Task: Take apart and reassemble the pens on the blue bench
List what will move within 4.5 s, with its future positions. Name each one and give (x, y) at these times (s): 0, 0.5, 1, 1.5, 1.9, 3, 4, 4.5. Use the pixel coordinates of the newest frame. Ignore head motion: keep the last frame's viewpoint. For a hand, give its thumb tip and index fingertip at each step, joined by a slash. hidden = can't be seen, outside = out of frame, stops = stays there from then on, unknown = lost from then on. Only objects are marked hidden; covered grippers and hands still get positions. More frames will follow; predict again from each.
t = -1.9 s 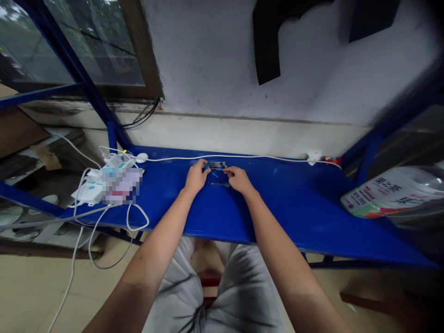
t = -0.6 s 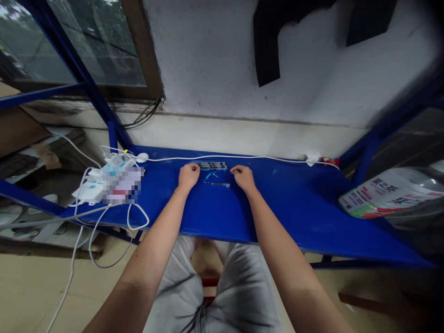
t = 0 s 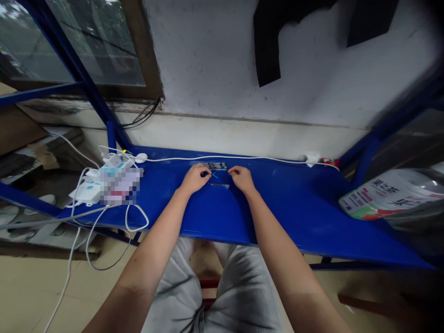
left hand: (210, 175)/(212, 174) (210, 178)/(211, 179) (206, 170)/(210, 170) (210, 166)/(208, 165) (212, 165)/(207, 166) (215, 167)/(210, 167) (203, 159)/(201, 157) (204, 160)/(200, 161)
right hand: (232, 173)/(227, 173) (230, 173)/(225, 173) (217, 177)/(216, 178) (226, 173)/(218, 165) (222, 167)/(222, 166) (219, 168)/(215, 166) (227, 181)/(225, 180) (227, 182)/(225, 183)

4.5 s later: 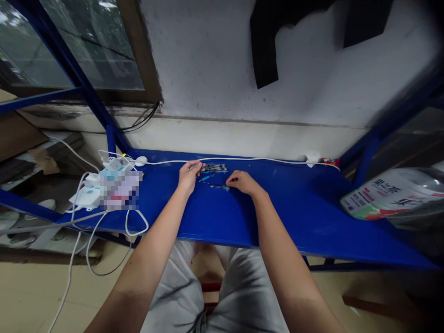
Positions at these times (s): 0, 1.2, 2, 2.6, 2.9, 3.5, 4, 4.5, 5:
clear pen with blue grip: (220, 187) (222, 175) (223, 175) (221, 184) stops
blue pen grip section: (205, 179) (205, 179) (205, 179) hidden hidden hidden hidden hidden (206, 169)
left hand: (203, 162)/(200, 163) (205, 164)/(200, 163) (211, 169)/(212, 171) (213, 176)/(214, 177) (213, 176)/(215, 176) (211, 176)/(214, 178) (212, 177)/(214, 178) (204, 175)/(209, 170) (203, 164)/(199, 167)
right hand: (227, 184)/(226, 185) (219, 177)/(217, 179) (221, 179)/(220, 179) (226, 175)/(221, 173) (225, 175)/(221, 176) (242, 180)/(233, 180) (240, 180)/(232, 180) (235, 178)/(229, 179) (232, 176)/(228, 177)

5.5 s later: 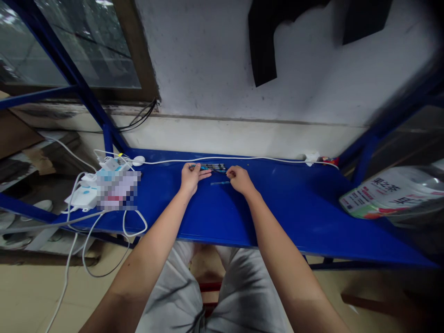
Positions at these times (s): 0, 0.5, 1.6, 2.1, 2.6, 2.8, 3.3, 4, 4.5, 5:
clear pen with blue grip: (220, 183) (220, 183) (213, 171) (211, 169) (211, 169) (211, 170) (211, 170) (218, 164) stops
left hand: (201, 160)/(196, 165) (208, 162)/(201, 165) (207, 163)/(204, 161) (210, 162)/(209, 161) (210, 162)/(208, 161) (210, 164)/(208, 161) (211, 164)/(209, 161) (210, 162)/(206, 164) stops
right hand: (231, 176)/(226, 176) (220, 174)/(219, 173) (215, 174)/(216, 177) (214, 174)/(213, 178) (215, 174)/(214, 177) (215, 173)/(213, 179) (213, 170)/(215, 177) (234, 160)/(228, 160) stops

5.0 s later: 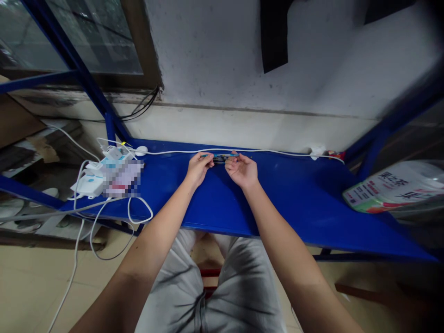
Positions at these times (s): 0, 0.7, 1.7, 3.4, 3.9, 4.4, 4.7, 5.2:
clear pen with blue grip: (221, 156) (219, 159) (214, 172) stops
blue pen grip section: (204, 156) (204, 158) (206, 171) stops
left hand: (215, 155)/(211, 156) (213, 159)/(210, 158) (91, 221)/(97, 220) unknown
right hand: (237, 153)/(235, 153) (228, 160)/(225, 160) (230, 163)/(227, 166) stops

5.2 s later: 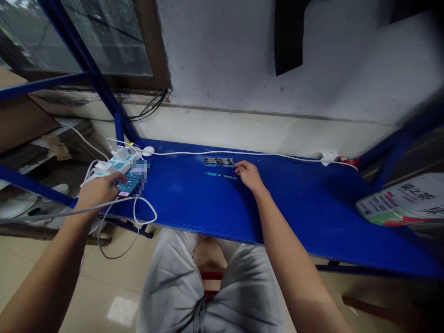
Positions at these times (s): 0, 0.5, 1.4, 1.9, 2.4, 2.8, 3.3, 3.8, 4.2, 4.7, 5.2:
blue pen grip section: (210, 165) (210, 165) (211, 160) (207, 152) (205, 155) (203, 154) (204, 155) (204, 156) (205, 155) (203, 156) (206, 154)
left hand: (115, 185)/(123, 180) (204, 211)/(212, 212) (207, 160)/(208, 161) (213, 156)/(214, 149) (215, 157)/(212, 155) (214, 156)/(211, 155) (214, 156)/(211, 157) stops
right hand: (239, 167)/(234, 167) (242, 168)/(237, 166) (230, 170)/(230, 168) (218, 169)/(213, 172) (221, 167)/(220, 171) (220, 166)/(217, 170) (221, 166)/(218, 169) (223, 165)/(220, 170) (223, 165)/(221, 170) (219, 166)/(217, 167) (222, 165)/(219, 165)

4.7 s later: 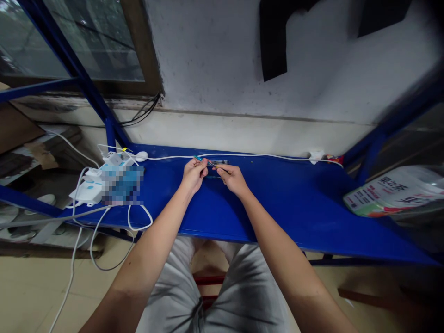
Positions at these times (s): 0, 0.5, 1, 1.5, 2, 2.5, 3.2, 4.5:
clear pen with dark end: (217, 166) (219, 166) (220, 165) (221, 166) (222, 167) (226, 167) (231, 173) (231, 171)
right hand: (215, 168)/(212, 169) (217, 167)/(214, 167) (218, 168)/(214, 168) (219, 169)/(215, 166) (219, 170)/(214, 166) (223, 169)/(218, 165) (232, 175)/(226, 172) (231, 173)/(226, 170)

